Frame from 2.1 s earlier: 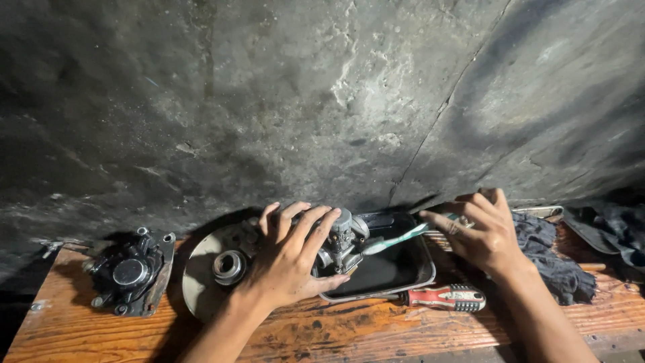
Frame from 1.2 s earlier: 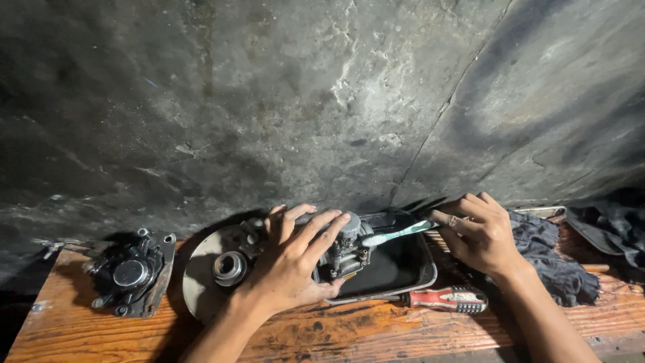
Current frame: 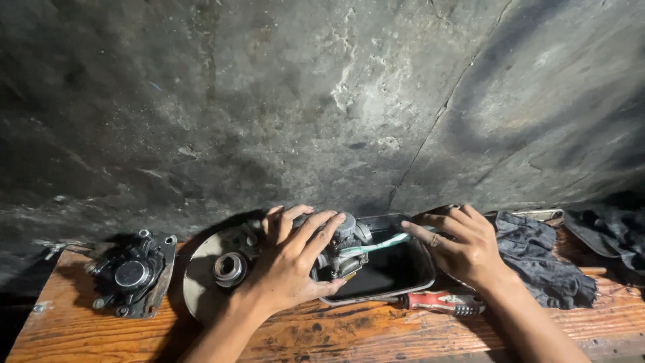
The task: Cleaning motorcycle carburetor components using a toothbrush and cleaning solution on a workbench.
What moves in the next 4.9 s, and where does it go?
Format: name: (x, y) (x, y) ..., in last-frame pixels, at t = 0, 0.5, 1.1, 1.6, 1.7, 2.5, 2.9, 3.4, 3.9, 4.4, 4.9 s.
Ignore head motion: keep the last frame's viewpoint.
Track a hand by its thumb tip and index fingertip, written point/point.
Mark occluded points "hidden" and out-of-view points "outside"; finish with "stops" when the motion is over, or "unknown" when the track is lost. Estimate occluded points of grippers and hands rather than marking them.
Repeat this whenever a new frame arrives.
green and white toothbrush: (393, 241) (392, 238) (387, 250) (386, 258) (388, 253) (400, 242) (394, 246) (389, 254) stops
left hand: (344, 277)/(340, 215) (349, 285)/(336, 215) (349, 287)/(335, 214) (352, 299)/(335, 212) (351, 300)/(334, 212) (351, 297)/(334, 210) (348, 289)/(335, 210) (346, 283)/(334, 210) stops
right hand: (418, 233)/(405, 223) (430, 236)/(409, 221) (415, 244)/(407, 233) (411, 248)/(404, 241) (411, 244)/(404, 235) (425, 231)/(420, 226) (423, 234)/(416, 230) (415, 243)/(411, 238) (415, 246)/(412, 237) (421, 239)/(414, 237) (415, 244)/(413, 235)

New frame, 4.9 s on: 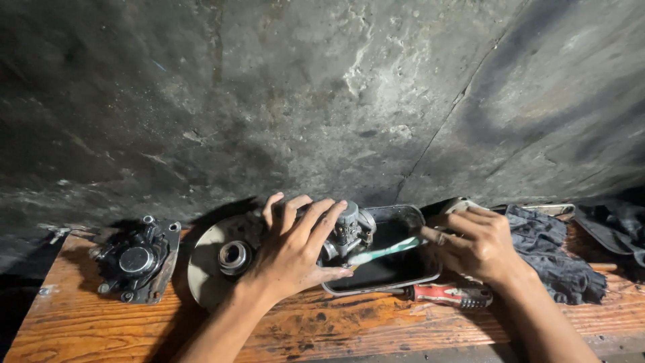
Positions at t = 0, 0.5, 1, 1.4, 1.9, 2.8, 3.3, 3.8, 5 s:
green and white toothbrush: (397, 247) (396, 248) (389, 253) (388, 253) (380, 249) (383, 265) (409, 235) (406, 241) (402, 242)
left hand: (352, 274)/(340, 203) (351, 276)/(340, 203) (340, 268)/(343, 204) (339, 269)/(342, 204) (344, 272)/(343, 203) (349, 278)/(337, 202) (352, 276)/(340, 202) (344, 271)/(342, 203) (335, 271)/(341, 202)
right hand: (423, 237)/(421, 228) (418, 234)/(416, 233) (422, 245)/(414, 242) (420, 242)/(410, 241) (421, 245)/(404, 238) (416, 273)/(412, 262) (434, 222)/(429, 219) (434, 237)/(431, 233) (437, 242)/(438, 242)

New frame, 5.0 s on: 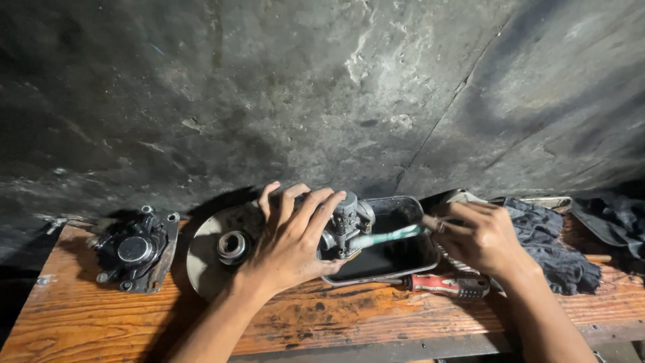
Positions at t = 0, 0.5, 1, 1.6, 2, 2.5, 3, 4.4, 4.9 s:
green and white toothbrush: (401, 234) (405, 235) (403, 236) (404, 211) (395, 223) (399, 217) (414, 212) (407, 224) (423, 219)
right hand: (437, 233)/(437, 234) (435, 229)/(425, 219) (432, 229)/(434, 234) (436, 218)/(421, 206) (431, 231)/(418, 218) (433, 226)/(419, 216) (449, 221)/(432, 210) (438, 225)/(425, 218) (458, 209)/(461, 219)

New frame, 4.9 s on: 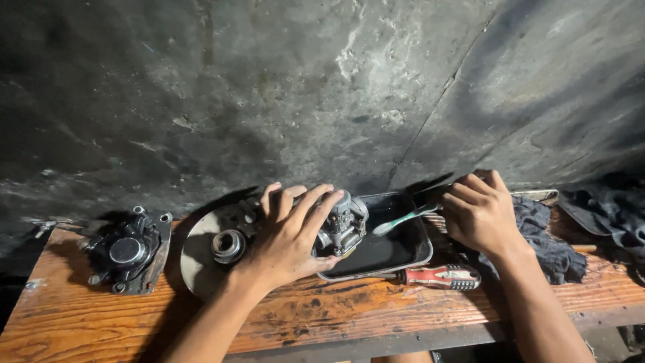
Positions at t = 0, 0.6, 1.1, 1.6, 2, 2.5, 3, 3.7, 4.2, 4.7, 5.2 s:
green and white toothbrush: (415, 214) (421, 210) (392, 219) (392, 219) (395, 225) (408, 211) (399, 219) (411, 212) (409, 200) (399, 220) (413, 205)
right hand: (449, 203)/(452, 213) (453, 202)/(449, 201) (423, 220)/(412, 208) (422, 221)/(412, 213) (424, 219)/(417, 216) (441, 202)/(430, 198) (436, 208)/(420, 203) (440, 209)/(440, 218) (436, 208)/(446, 218) (440, 215)/(420, 206) (447, 205)/(440, 205)

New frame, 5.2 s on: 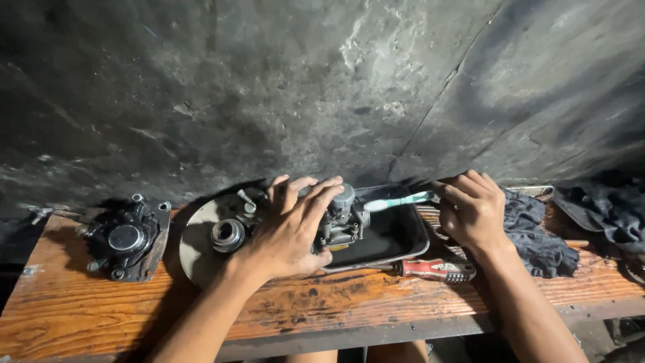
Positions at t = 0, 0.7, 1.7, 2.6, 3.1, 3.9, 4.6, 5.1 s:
metal carburetor with yellow floats: (342, 217) (339, 213) (360, 213) (377, 201) (353, 212) (347, 214) (346, 224) (345, 224)
green and white toothbrush: (412, 199) (395, 223) (414, 215) (406, 240) (406, 240) (409, 225) (417, 181) (427, 198)
left hand: (321, 251)/(341, 186) (327, 251)/(335, 181) (375, 247)/(335, 175) (350, 177)/(354, 167) (364, 253)/(333, 162) (352, 241)/(340, 173) (347, 259)/(343, 180) (342, 251)/(346, 186)
right hand: (446, 199)/(439, 200) (430, 213)/(436, 218) (433, 212)/(434, 208) (385, 235)/(388, 168) (354, 245)/(352, 188) (420, 220)/(411, 204) (451, 190)/(448, 185) (459, 205)/(464, 202)

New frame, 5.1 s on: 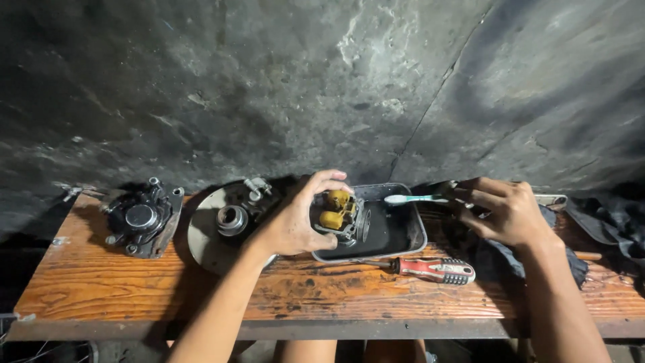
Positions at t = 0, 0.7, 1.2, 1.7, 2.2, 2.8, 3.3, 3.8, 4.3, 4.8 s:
metal carburetor with yellow floats: (341, 215) (341, 214) (341, 215) (342, 216) (342, 217) (356, 211) (372, 209) (377, 206) (380, 205) (370, 201)
green and white toothbrush: (427, 198) (408, 226) (408, 225) (407, 221) (411, 214) (427, 210) (430, 210) (432, 212) (426, 216) (421, 219)
left hand: (336, 241)/(344, 179) (340, 240)/(346, 177) (341, 242)/(347, 182) (343, 243)/(349, 181) (346, 244)/(349, 184) (353, 241)/(360, 171) (360, 231)/(397, 157) (370, 223)/(400, 167) (377, 225)/(406, 160) (363, 221)/(399, 156)
right hand: (460, 206)/(465, 204) (431, 238)/(450, 237) (431, 236)/(451, 237) (428, 227)/(444, 230) (428, 221)/(436, 225) (442, 220)/(451, 209) (444, 215)/(449, 207) (443, 215)/(444, 207) (436, 221)/(433, 212) (429, 226)/(428, 220)

